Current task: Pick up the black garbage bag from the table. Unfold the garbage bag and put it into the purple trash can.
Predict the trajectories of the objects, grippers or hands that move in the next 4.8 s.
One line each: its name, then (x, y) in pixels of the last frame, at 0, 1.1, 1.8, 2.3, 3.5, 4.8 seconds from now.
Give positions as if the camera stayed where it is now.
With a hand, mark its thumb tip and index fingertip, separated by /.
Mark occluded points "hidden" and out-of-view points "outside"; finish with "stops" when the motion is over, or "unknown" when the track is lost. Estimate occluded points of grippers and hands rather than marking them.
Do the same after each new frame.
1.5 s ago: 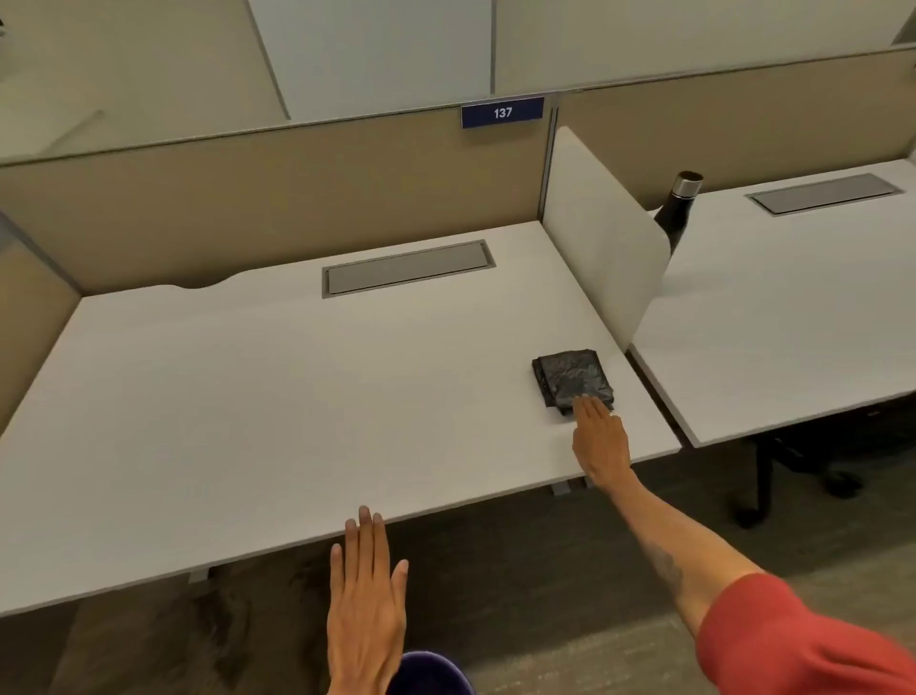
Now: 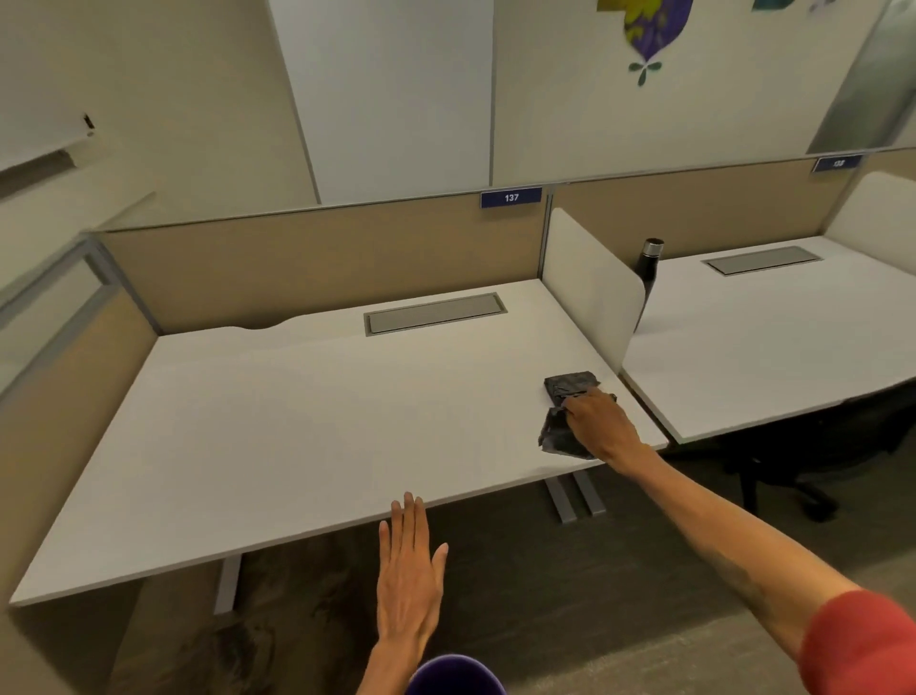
black garbage bag: (570, 431) (463, 594) (435, 673) (456, 693) outside (444, 682)
left hand: (443, 539)/(408, 497) (416, 605)/(416, 607) (372, 591)/(426, 606) (362, 614)/(352, 606) (405, 632)/(427, 690) outside
right hand: (568, 408)/(569, 408) (520, 503)/(526, 469) (475, 640)/(453, 623) (497, 617)/(487, 607) (483, 618)/(477, 612) outside

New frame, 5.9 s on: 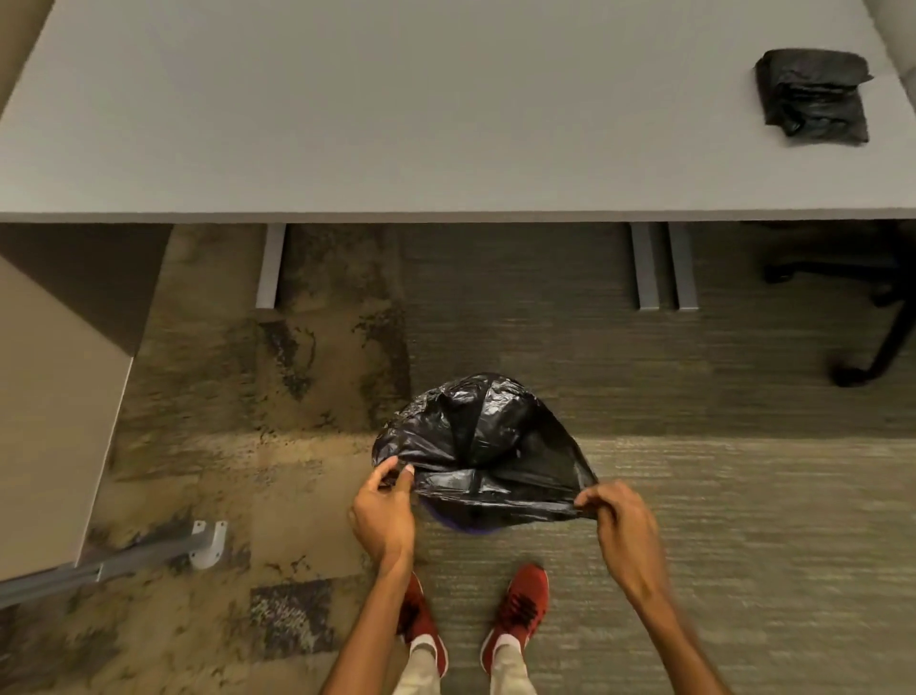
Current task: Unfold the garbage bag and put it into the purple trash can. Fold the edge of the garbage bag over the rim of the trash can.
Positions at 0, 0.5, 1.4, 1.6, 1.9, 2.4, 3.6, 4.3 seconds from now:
black garbage bag: (482, 451) (499, 455) (496, 476) (491, 480) (481, 488) (481, 469) (473, 482) (469, 480)
left hand: (406, 471)/(397, 459) (436, 488)/(415, 434) (464, 496)/(427, 436) (442, 498)/(411, 448) (414, 516)/(407, 479) (416, 497)/(402, 453) (418, 520)/(420, 521) (404, 484)/(408, 488)
right hand: (604, 510)/(577, 501) (567, 488)/(572, 445) (538, 494)/(567, 449) (547, 491)/(568, 454) (548, 502)/(551, 478) (549, 489)/(568, 460) (528, 528)/(526, 524) (541, 499)/(539, 493)

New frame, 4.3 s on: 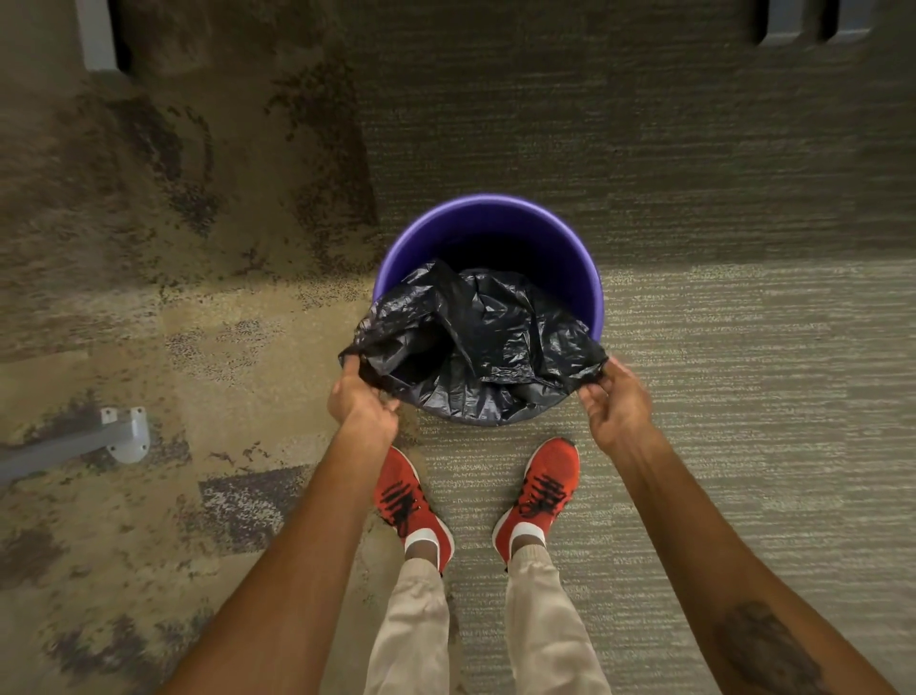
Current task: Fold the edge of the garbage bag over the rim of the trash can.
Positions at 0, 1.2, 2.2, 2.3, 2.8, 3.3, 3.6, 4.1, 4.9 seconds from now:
black garbage bag: (475, 345) (481, 351) (492, 331) (489, 332) (487, 330) (489, 330) (489, 330) (489, 327) (489, 321)
left hand: (364, 356)/(374, 363) (398, 313)/(391, 288) (414, 230)/(416, 229) (427, 222)/(428, 221) (421, 243)/(447, 216) (446, 241)/(447, 222) (453, 222)/(454, 219) (429, 220)/(438, 213) (438, 208)/(443, 202)
right hand: (599, 369)/(594, 360) (566, 370)/(552, 352) (592, 272)/(589, 258) (582, 267)/(582, 250) (591, 260)/(584, 251) (587, 259)/(585, 257) (574, 263)/(576, 255) (553, 254)/(548, 284) (600, 256)/(591, 251)

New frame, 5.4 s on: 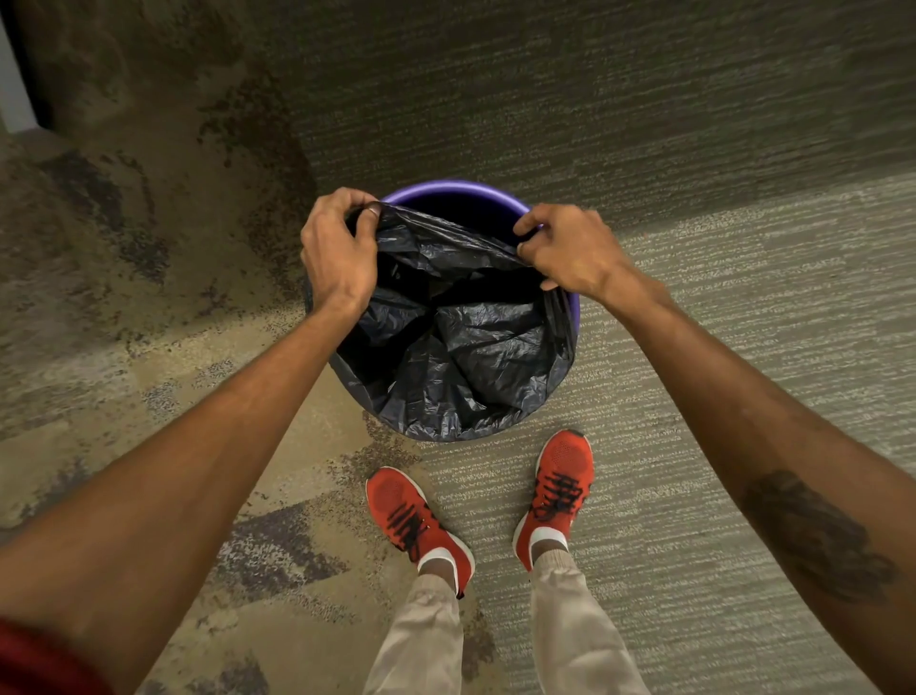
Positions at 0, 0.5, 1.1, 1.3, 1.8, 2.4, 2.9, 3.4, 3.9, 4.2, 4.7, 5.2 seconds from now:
black garbage bag: (447, 324) (447, 324) (449, 325) (450, 324) (449, 326) (450, 332) (452, 334) (456, 332) (463, 314) (465, 311) stops
purple trash can: (451, 308) (451, 308) (451, 308) (451, 308) (451, 308) (451, 308) (451, 308) (451, 308) (464, 307) (466, 306) (469, 313) (471, 315)
left hand: (364, 207)/(368, 202) (357, 200)/(359, 197) (362, 205)/(365, 203) (362, 202)/(364, 200) (361, 202)/(365, 200) (393, 223)/(396, 220) (405, 225)/(407, 221) (409, 231)/(412, 226) (391, 192)/(386, 187) (398, 198)/(394, 207) (389, 200)/(393, 206) (386, 219)/(391, 228)
right hand: (527, 246)/(518, 228) (520, 244)/(518, 246) (549, 250)/(541, 246) (517, 259)/(516, 244) (509, 258)/(510, 250) (564, 254)/(561, 249) (574, 282)/(575, 289) (585, 250)/(583, 257) (551, 208)/(548, 207) (544, 198)/(540, 201) (526, 198)/(521, 207) (529, 222)/(521, 224)

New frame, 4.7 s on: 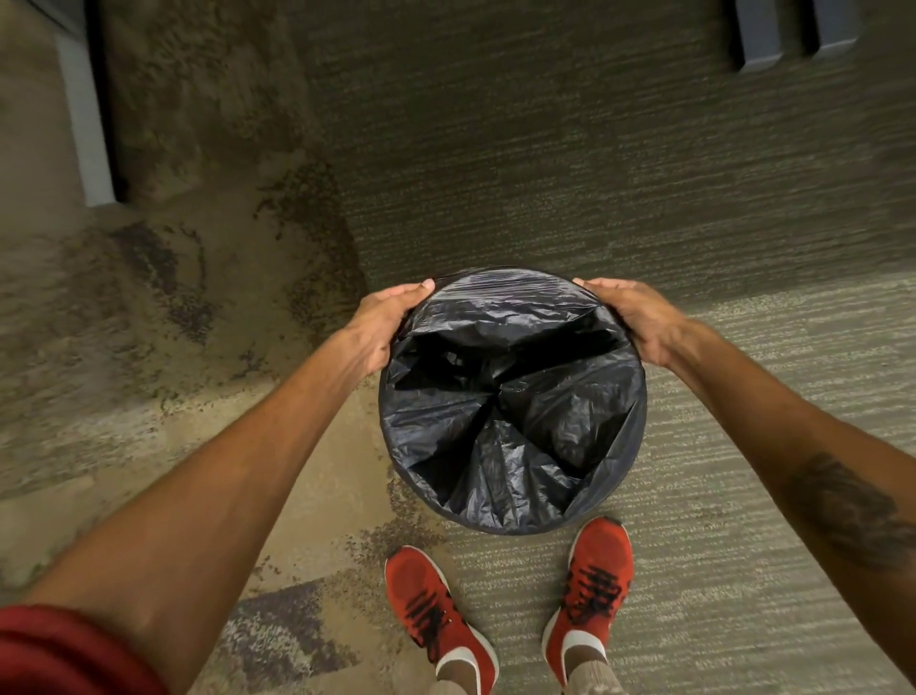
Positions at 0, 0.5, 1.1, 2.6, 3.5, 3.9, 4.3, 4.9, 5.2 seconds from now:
black garbage bag: (511, 400) (511, 400) (510, 397) (513, 397) (508, 390) (505, 386) (511, 393) (511, 399) (422, 394)
purple trash can: (511, 400) (511, 400) (510, 397) (511, 395) (511, 395) (511, 395) (511, 395) (511, 399) (423, 393)
left hand: (437, 287)/(439, 291) (431, 301)/(435, 311) (391, 404)/(420, 401) (520, 396)/(521, 370) (491, 396)/(501, 385) (507, 375)/(488, 366) (496, 402)/(492, 373) (421, 476)/(393, 439) (336, 481)/(310, 448)
right hand: (572, 289)/(567, 298) (572, 309)/(565, 312) (622, 369)/(594, 374) (545, 392)/(529, 370) (499, 439)/(508, 407) (481, 463)/(499, 410) (525, 435)/(530, 400) (611, 450)/(618, 415) (531, 439)/(536, 400)

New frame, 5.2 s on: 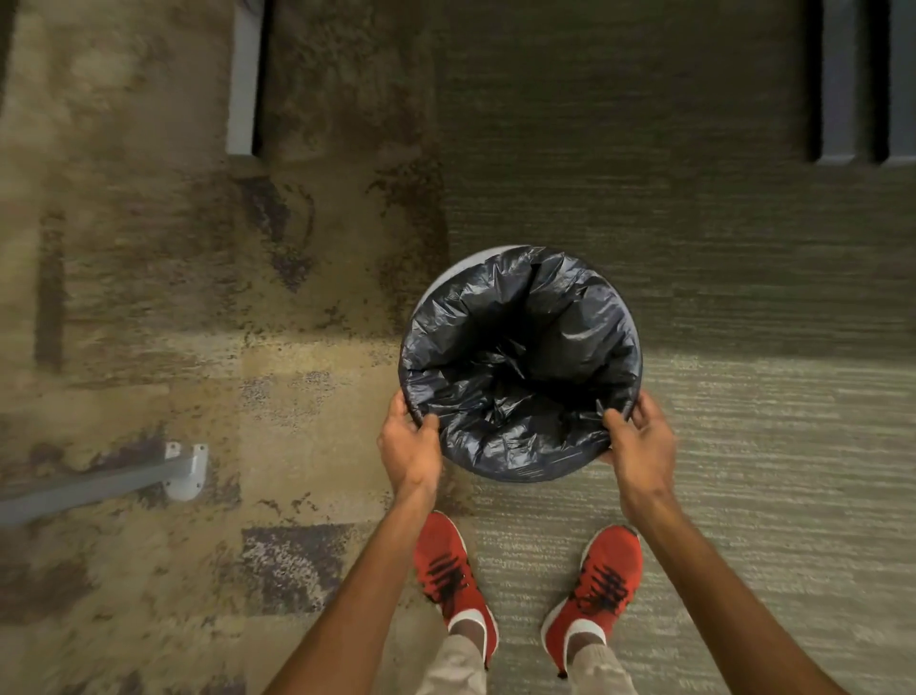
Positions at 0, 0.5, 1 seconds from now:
black garbage bag: (520, 363) (295, 306) (246, 292)
purple trash can: (520, 363) (297, 306) (248, 292)
left hand: (431, 418)/(413, 388) (231, 381)/(220, 361) (198, 367)/(189, 347)
right hand: (605, 418)/(613, 388) (381, 329)/(384, 305) (330, 304)/(329, 284)

